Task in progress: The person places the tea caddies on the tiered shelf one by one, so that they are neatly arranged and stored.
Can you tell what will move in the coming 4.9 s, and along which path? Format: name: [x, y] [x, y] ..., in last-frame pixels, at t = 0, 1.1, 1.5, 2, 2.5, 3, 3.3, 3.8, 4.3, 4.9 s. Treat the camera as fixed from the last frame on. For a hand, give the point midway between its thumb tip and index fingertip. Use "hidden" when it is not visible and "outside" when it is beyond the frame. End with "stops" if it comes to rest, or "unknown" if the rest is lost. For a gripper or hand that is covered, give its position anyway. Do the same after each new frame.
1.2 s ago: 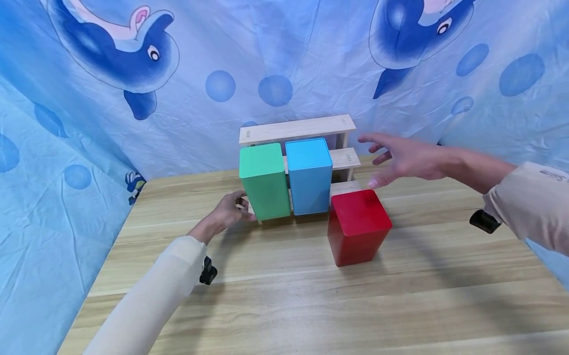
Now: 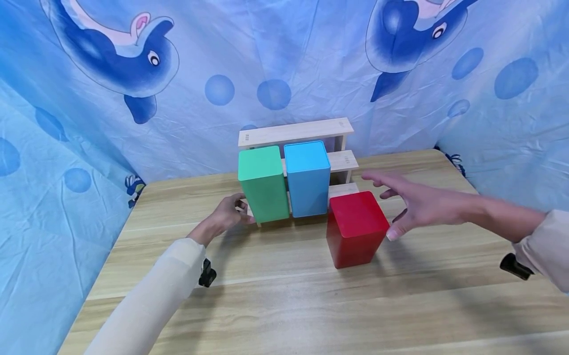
red tea caddy: [357, 229] [356, 230] [356, 229] [356, 230] [358, 229] [365, 223] [368, 220] [373, 212] [376, 199] [374, 183]
right hand: [370, 206] [361, 217] [361, 217] [361, 217] [365, 217] [374, 210] [377, 207] [383, 199] [387, 185] [385, 168]

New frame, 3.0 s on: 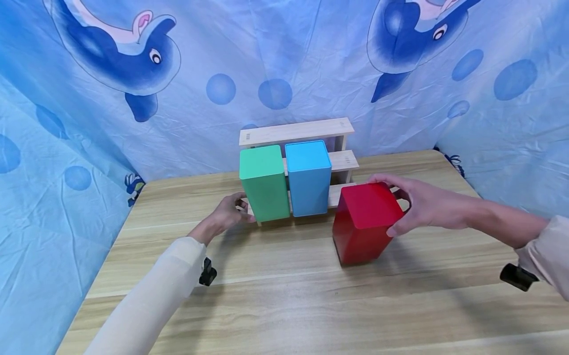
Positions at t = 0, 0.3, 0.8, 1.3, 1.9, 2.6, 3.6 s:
red tea caddy: [366, 222] [369, 220] [374, 211] [377, 199] [375, 183] [364, 176] [351, 173]
right hand: [375, 210] [379, 206] [385, 198] [389, 184] [387, 168] [372, 159] [354, 154]

